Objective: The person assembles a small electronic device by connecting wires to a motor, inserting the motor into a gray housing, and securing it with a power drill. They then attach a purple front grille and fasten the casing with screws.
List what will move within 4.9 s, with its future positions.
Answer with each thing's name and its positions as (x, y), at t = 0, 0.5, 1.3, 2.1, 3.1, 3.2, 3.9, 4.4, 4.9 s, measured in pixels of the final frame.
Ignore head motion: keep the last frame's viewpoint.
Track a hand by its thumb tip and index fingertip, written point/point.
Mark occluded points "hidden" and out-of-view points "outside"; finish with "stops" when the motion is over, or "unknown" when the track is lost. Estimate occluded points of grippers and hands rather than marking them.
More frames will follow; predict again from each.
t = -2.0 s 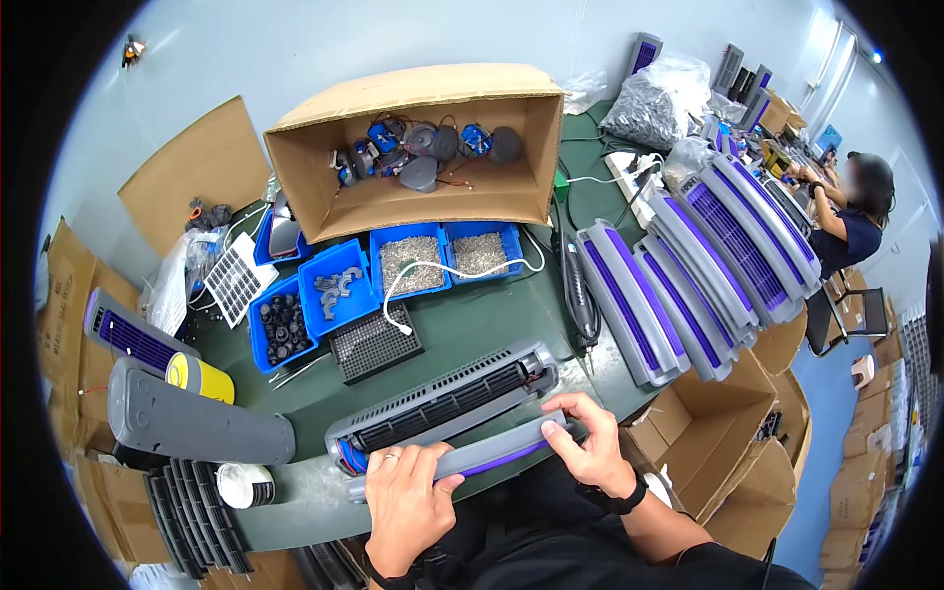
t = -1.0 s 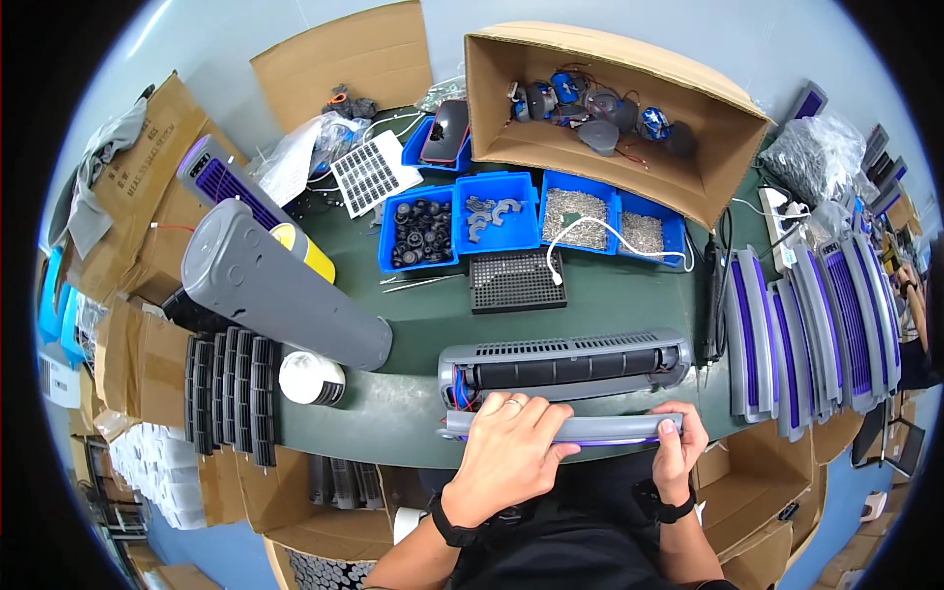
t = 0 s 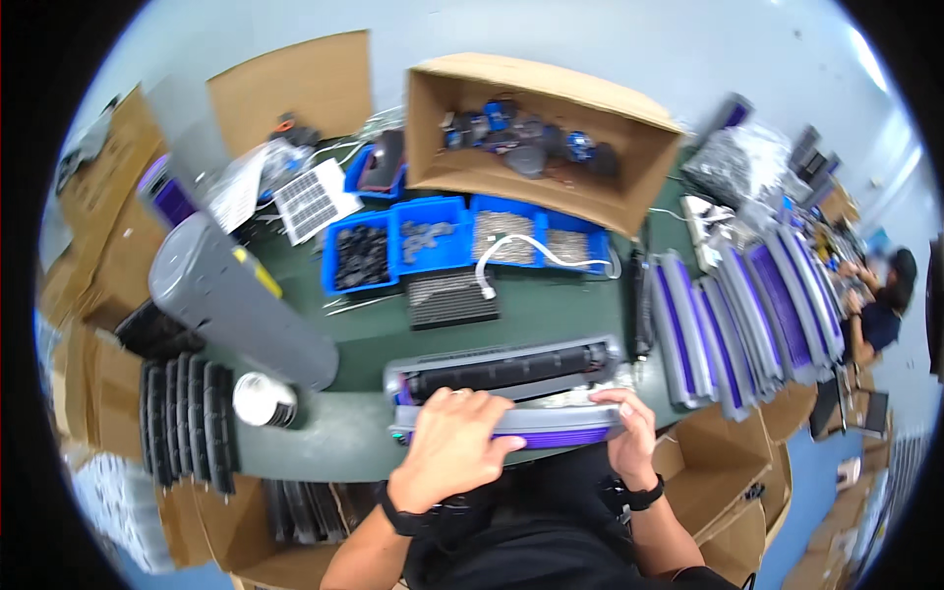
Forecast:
purple front grille with gray frame: (513, 426) (553, 420) (782, 355) (718, 153) (534, 189) (539, 193) (575, 273) (551, 298) (533, 317)
gray vented fan housing: (506, 373) (506, 373) (653, 411) (528, 363) (528, 363) (528, 363) (504, 354) (488, 343) (482, 343)
left hand: (520, 443)/(508, 412) (510, 443)/(502, 397) (637, 452)/(703, 378) (379, 318)/(401, 288) (464, 340)/(403, 193) (467, 345)/(409, 197) (475, 438)/(394, 258) (480, 422)/(371, 237) (503, 422)/(407, 228)
right hand: (626, 408)/(598, 397) (499, 488)/(494, 433) (812, 339)/(791, 325) (769, 124)/(730, 121) (540, 291)/(543, 255) (541, 317)/(546, 238) (523, 356)/(508, 237) (515, 406)/(477, 267) (489, 434)/(479, 266)

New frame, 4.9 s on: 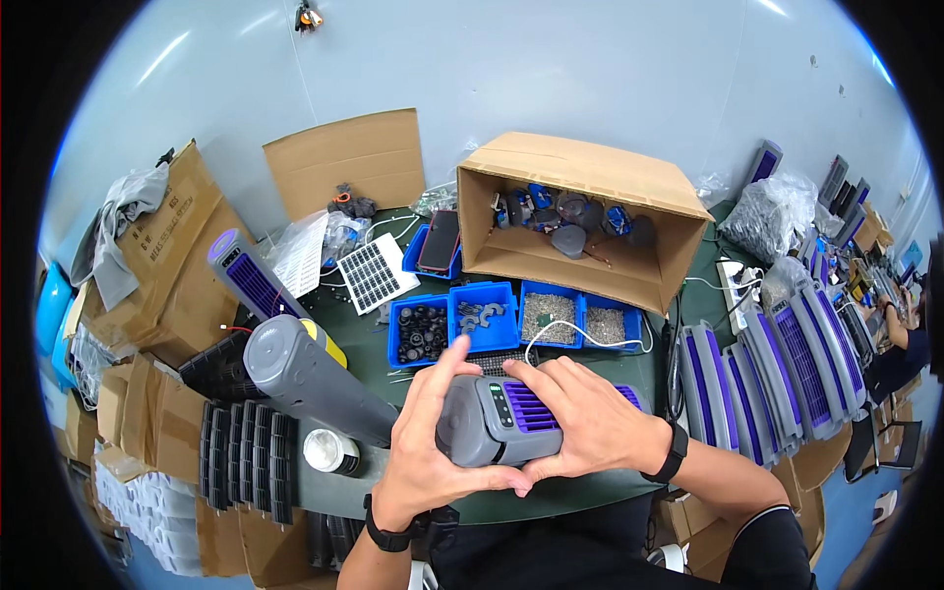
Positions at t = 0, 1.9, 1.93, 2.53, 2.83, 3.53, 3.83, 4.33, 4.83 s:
gray vented fan housing: (516, 431) (539, 476) (541, 478) (546, 440) stops
left hand: (530, 487)/(459, 341) (410, 426)/(418, 409) (413, 429)/(420, 415) (465, 394)/(458, 429) (531, 394)/(518, 391) (548, 330)/(551, 328) stops
right hand: (521, 495)/(517, 364) (611, 534)/(631, 450) (613, 535)/(632, 453) (622, 388)/(621, 412) (640, 429)/(650, 410) (636, 437)/(638, 424) stops

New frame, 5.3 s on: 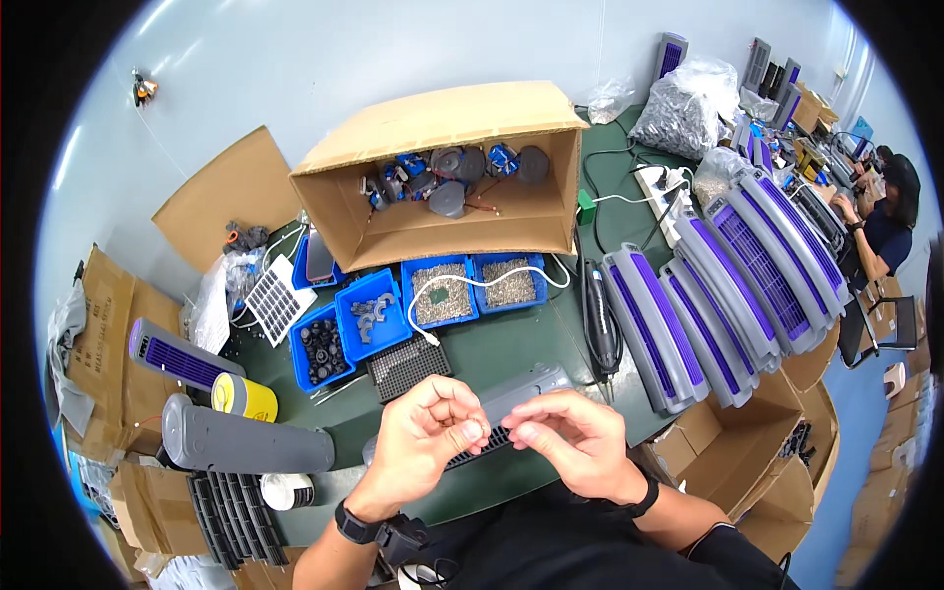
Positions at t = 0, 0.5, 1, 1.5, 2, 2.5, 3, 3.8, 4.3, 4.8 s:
bunch of small silver screws: (481, 432) (513, 472) (497, 480) (496, 486) (499, 503) (496, 505) (478, 489) (448, 509) (452, 513) (386, 506)
left hand: (481, 422)/(470, 403) (515, 469)/(513, 460) (492, 474)/(497, 466) (496, 483)/(491, 462) (498, 502)/(493, 464) (498, 502)/(489, 465) (477, 487)/(464, 467) (452, 504)/(440, 482) (454, 511)/(438, 482) (381, 495)/(367, 481)
right hand: (519, 436)/(515, 414) (531, 473)/(531, 469) (563, 418)/(566, 416) (522, 468)/(522, 465) (506, 501)/(504, 493) (499, 507)/(495, 503) (486, 486)/(487, 483) (478, 486)/(476, 479) (457, 513)/(453, 511) (428, 485)/(416, 479)

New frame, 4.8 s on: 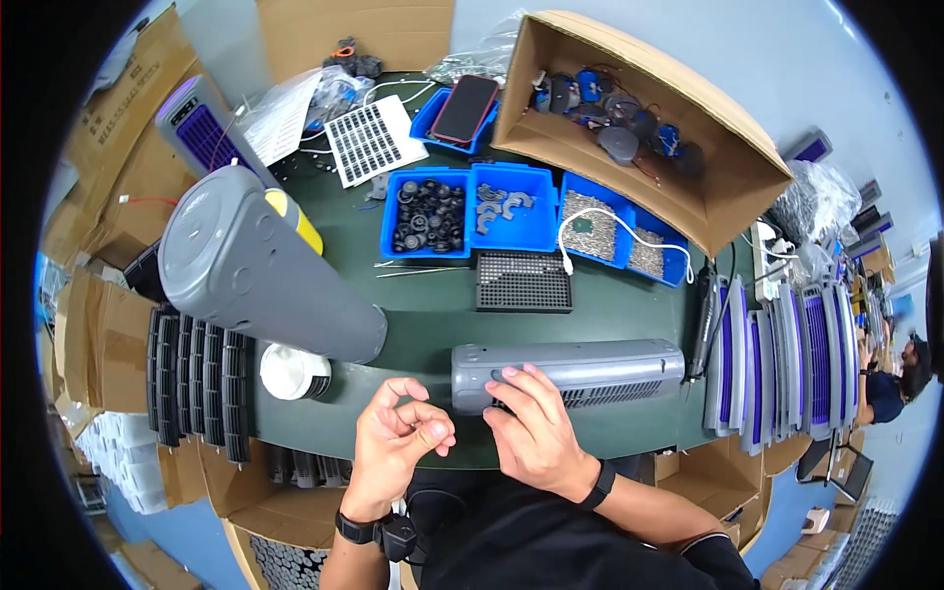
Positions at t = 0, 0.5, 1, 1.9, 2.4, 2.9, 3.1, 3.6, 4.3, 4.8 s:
bunch of small silver screws: (443, 434) (430, 420) (467, 350) (461, 347) (496, 324) (571, 353) (624, 374) (633, 377) (625, 369) hidden
left hand: (444, 419)/(424, 395) (433, 407)/(410, 384) (469, 346)/(452, 314) (467, 347)/(465, 327) (501, 315)/(499, 300) (570, 351)/(569, 317) (618, 378)/(622, 339) (629, 383)/(626, 338) (626, 373)/(617, 331) (593, 331)/(599, 310)
right hand: (497, 422)/(493, 412) (497, 420)/(491, 412) (551, 440)/(563, 435) (611, 421)/(623, 419) (609, 419)/(621, 417) (625, 420)/(640, 410) (627, 399)/(650, 381) (632, 391)/(652, 381) (633, 380)/(649, 369) (664, 338)/(664, 332)

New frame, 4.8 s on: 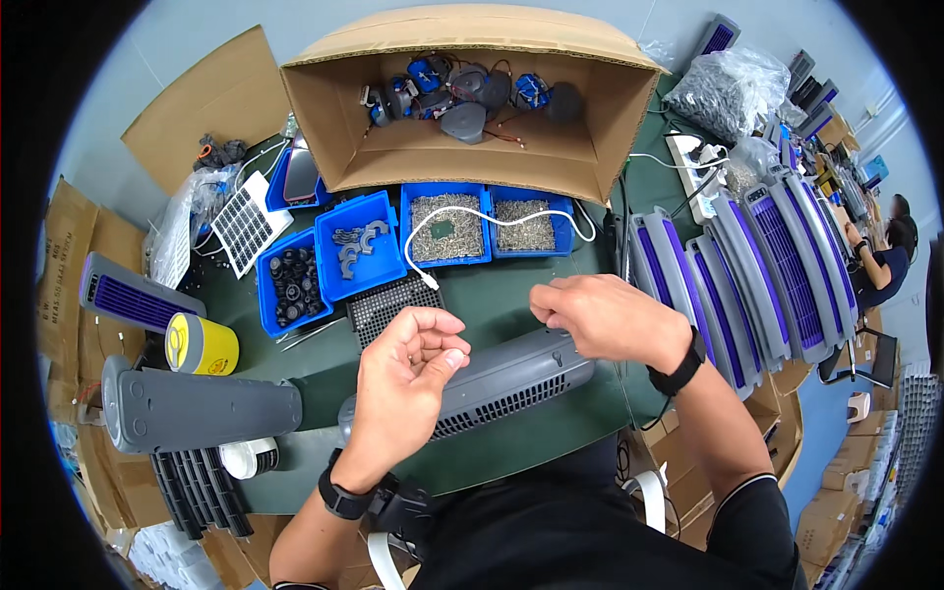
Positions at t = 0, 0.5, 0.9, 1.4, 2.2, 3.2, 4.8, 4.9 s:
gray vented fan housing: (476, 388) (476, 388) (476, 388) (476, 388) (477, 381) (509, 374) stops
black corded electric screwdriver: (617, 251) (617, 251) (617, 251) (617, 251) (626, 265) (739, 351) (698, 363) (699, 363)
left hand: (457, 350)/(455, 326) (439, 352)/(438, 327) (449, 352)/(442, 323) (441, 356)/(439, 327) (473, 365)/(455, 358) (532, 364)/(492, 348) (481, 389)/(452, 358) (481, 389)/(452, 358)
right hand: (565, 320)/(561, 315) (563, 325)/(558, 323) (612, 316)/(601, 313) (739, 377)/(743, 312) (598, 314)/(622, 269) (667, 347)/(702, 320) (624, 351)/(654, 342) (624, 351)/(653, 342)

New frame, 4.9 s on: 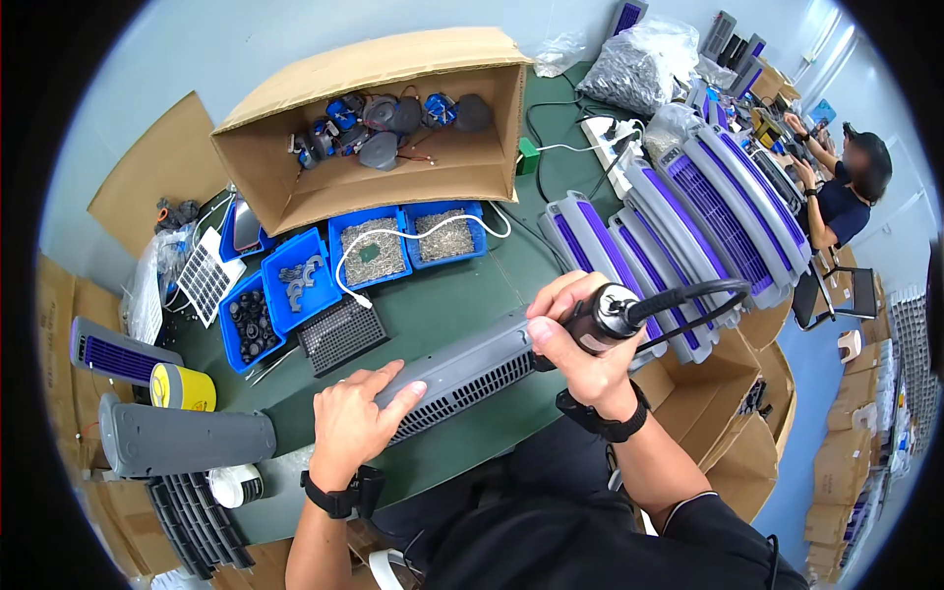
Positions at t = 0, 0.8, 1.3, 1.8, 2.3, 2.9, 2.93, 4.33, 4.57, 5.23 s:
gray vented fan housing: (450, 379) (465, 381) (462, 384) (464, 380) (464, 383) (517, 356) (516, 356) (490, 391) stops
black corded electric screwdriver: (592, 323) (573, 392) (535, 388) (521, 394) (543, 393) (462, 476) (448, 464) (327, 396) (328, 434) (337, 418)
left hand: (421, 390)/(395, 368) (400, 390)/(396, 382) (400, 388)/(401, 380) (396, 385)/(398, 379) (399, 386)/(406, 377) (439, 387)/(438, 371) (441, 388)/(438, 370) (394, 417)/(387, 390) stops
right hand: (525, 328)/(553, 314) (508, 388)/(531, 362) (468, 387)/(495, 360) (464, 387)/(486, 365) (467, 396)/(495, 367) (415, 453)/(434, 423) (402, 447)/(420, 419) (333, 397)/(349, 361) (337, 436)/(344, 397) (334, 432)/(347, 394)

